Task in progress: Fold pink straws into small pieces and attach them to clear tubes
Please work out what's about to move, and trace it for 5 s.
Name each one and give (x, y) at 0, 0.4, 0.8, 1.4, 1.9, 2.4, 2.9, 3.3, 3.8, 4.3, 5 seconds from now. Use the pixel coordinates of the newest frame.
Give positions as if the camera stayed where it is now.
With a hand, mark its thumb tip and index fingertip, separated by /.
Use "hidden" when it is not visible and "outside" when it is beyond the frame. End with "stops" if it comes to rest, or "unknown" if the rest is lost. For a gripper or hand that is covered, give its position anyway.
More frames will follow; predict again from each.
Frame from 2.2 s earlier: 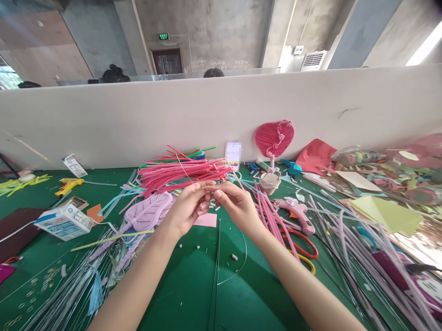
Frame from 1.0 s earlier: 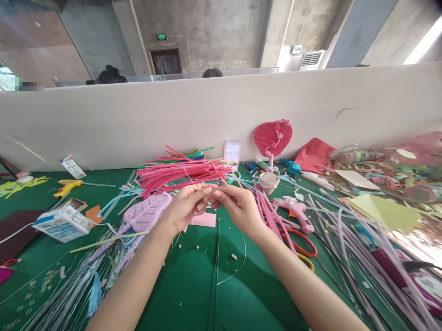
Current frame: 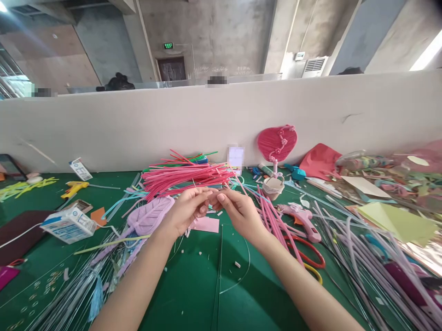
thin curved white wire: (213, 190) (213, 191) (213, 192) (213, 190) (230, 181) (214, 190) (215, 198) (214, 195) (209, 198) (202, 205) (204, 200)
left hand: (216, 191)/(215, 194) (211, 188)/(211, 191) (214, 190)/(210, 201) (206, 184)/(211, 190) (201, 177)/(206, 192) (205, 182)/(208, 185) (208, 183)/(207, 198) (211, 184)/(209, 198) (207, 192)/(209, 200) (199, 191)/(204, 188) (202, 176)/(204, 191)
right hand: (218, 195)/(211, 202) (222, 192)/(214, 202) (220, 194)/(212, 201) (223, 192)/(215, 198) (234, 183)/(224, 192) (215, 196)/(205, 196) (208, 208)/(194, 207) (214, 199)/(198, 202) (209, 205)/(198, 212) (224, 197)/(206, 207) (221, 202)/(205, 203)

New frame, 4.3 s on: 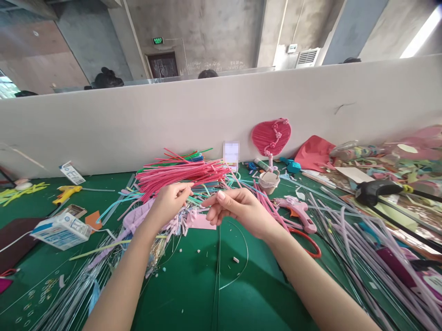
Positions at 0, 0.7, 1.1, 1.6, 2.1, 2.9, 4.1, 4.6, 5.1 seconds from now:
thin curved white wire: (196, 204) (197, 199) (197, 200) (195, 198) (190, 196) (192, 194) (194, 186) (196, 184) (194, 187)
left hand: (193, 190)/(198, 186) (195, 174)/(197, 189) (184, 173)/(199, 180) (192, 180)/(203, 182) (185, 179)/(197, 179) (193, 181)/(200, 180) (197, 181)/(203, 180) (200, 182)/(205, 182) (198, 184)/(200, 178)
right hand: (217, 195)/(199, 206) (214, 200)/(198, 202) (220, 202)/(207, 202) (216, 210)/(202, 212) (207, 208)/(195, 208) (204, 216)/(198, 208) (197, 222)/(198, 216) (198, 224)/(203, 222) (197, 225)/(203, 222)

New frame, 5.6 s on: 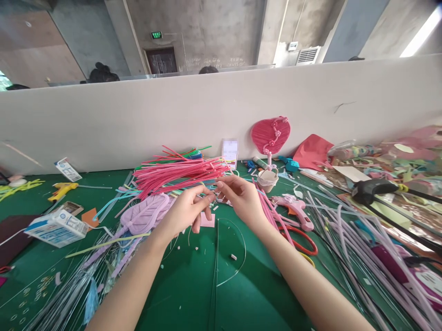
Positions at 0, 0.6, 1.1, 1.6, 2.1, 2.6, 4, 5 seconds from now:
thin curved white wire: (208, 189) (184, 216) (184, 256) (184, 263) (189, 258) hidden (186, 255) (186, 255)
dark green floral stem wires: (215, 270) (215, 270) (215, 270) (215, 270) (215, 270) (215, 270) (205, 286) (219, 275)
left hand: (215, 195)/(214, 199) (206, 202)/(205, 206) (192, 235)/(188, 242) (186, 289)/(195, 271) (198, 288)/(213, 225) (202, 278)/(216, 217) (195, 302)/(196, 307) (216, 291)/(214, 301)
right hand: (217, 183)/(217, 182) (249, 174)/(239, 159) (235, 245)/(231, 239) (241, 276)/(248, 268) (234, 290)/(229, 236) (228, 285)/(223, 232) (232, 293)/(225, 282) (220, 260)/(220, 268)

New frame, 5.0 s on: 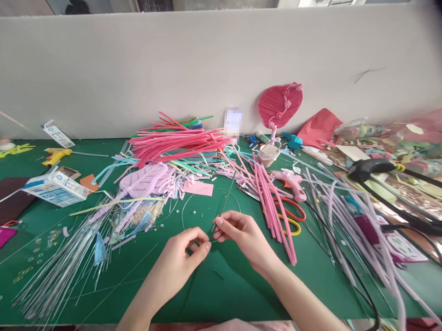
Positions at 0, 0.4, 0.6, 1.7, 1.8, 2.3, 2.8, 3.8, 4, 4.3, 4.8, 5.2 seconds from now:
dark green floral stem wires: (215, 230) (214, 236) (213, 238) (204, 219) (205, 215) (206, 205) (207, 204) (211, 208) (211, 208) (211, 209) (211, 208) (209, 204)
pink hot glue gun: (291, 181) (291, 181) (291, 181) (291, 179) (290, 179) (328, 164) (287, 178) (256, 191) (255, 191) (256, 191) (255, 191) (265, 185)
left hand: (210, 243)/(209, 251) (219, 241)/(217, 249) (217, 237)/(215, 244) (210, 216)/(208, 222) (210, 212)/(208, 218) (210, 205)/(208, 212) (211, 206)/(209, 211) (215, 208)/(214, 210) (215, 208)/(214, 210) (215, 209)/(214, 210) (215, 209)/(214, 210) (212, 205)/(211, 209)
right hand: (216, 218)/(216, 226) (217, 216)/(217, 223) (218, 215)/(216, 221) (285, 181)/(300, 190) (280, 181)/(294, 188) (314, 172)/(336, 174) (273, 188)/(284, 194) (254, 199)/(263, 212) (254, 199)/(263, 212) (255, 199)/(262, 211) (253, 200)/(258, 207) (253, 195)/(271, 207)

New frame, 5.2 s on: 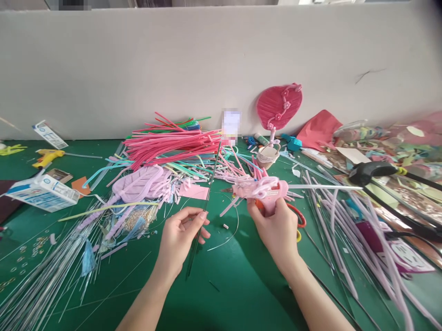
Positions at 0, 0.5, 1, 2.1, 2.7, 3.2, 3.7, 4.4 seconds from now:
dark green floral stem wires: (204, 211) (184, 257) (193, 253) (201, 223) (200, 226) (203, 219) stops
pink hot glue gun: (264, 190) (309, 187) (293, 189) (257, 192) (252, 195) (249, 197) stops
left hand: (207, 212)/(207, 216) (176, 270)/(179, 278) (176, 273)/(189, 252) (201, 225)/(205, 223) (206, 219)/(205, 232) (206, 218)/(204, 233) (206, 219)/(207, 230) (206, 218)/(208, 227)
right hand: (251, 200)/(270, 214) (295, 196)/(312, 206) (283, 198)/(302, 208) (250, 207)/(270, 216) (248, 209)/(265, 214) (249, 209)/(263, 220) stops

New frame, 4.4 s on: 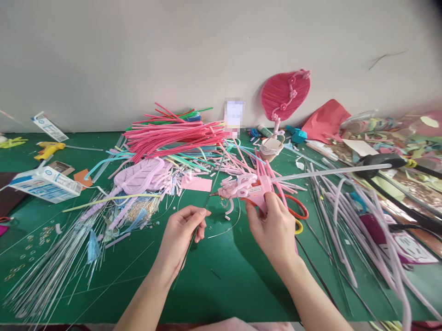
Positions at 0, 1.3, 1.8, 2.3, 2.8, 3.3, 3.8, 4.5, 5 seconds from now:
pink hot glue gun: (250, 188) (255, 184) (259, 191) (251, 192) (250, 193) (252, 192) (258, 189) (257, 188) (256, 185)
left hand: (207, 209)/(209, 218) (203, 210)/(207, 218) (192, 213)/(197, 208) (194, 212)/(200, 208) (193, 213)/(198, 210) (198, 214)/(201, 210) (207, 212)/(209, 216) (208, 210)/(210, 215) (208, 209)/(210, 221)
right hand: (251, 202)/(261, 213) (250, 199)/(266, 212) (259, 201)/(269, 215) (255, 203)/(259, 206) (254, 203)/(257, 205) (255, 204)/(258, 205) (257, 201)/(271, 219) (256, 203)/(270, 219) (249, 201)/(267, 215)

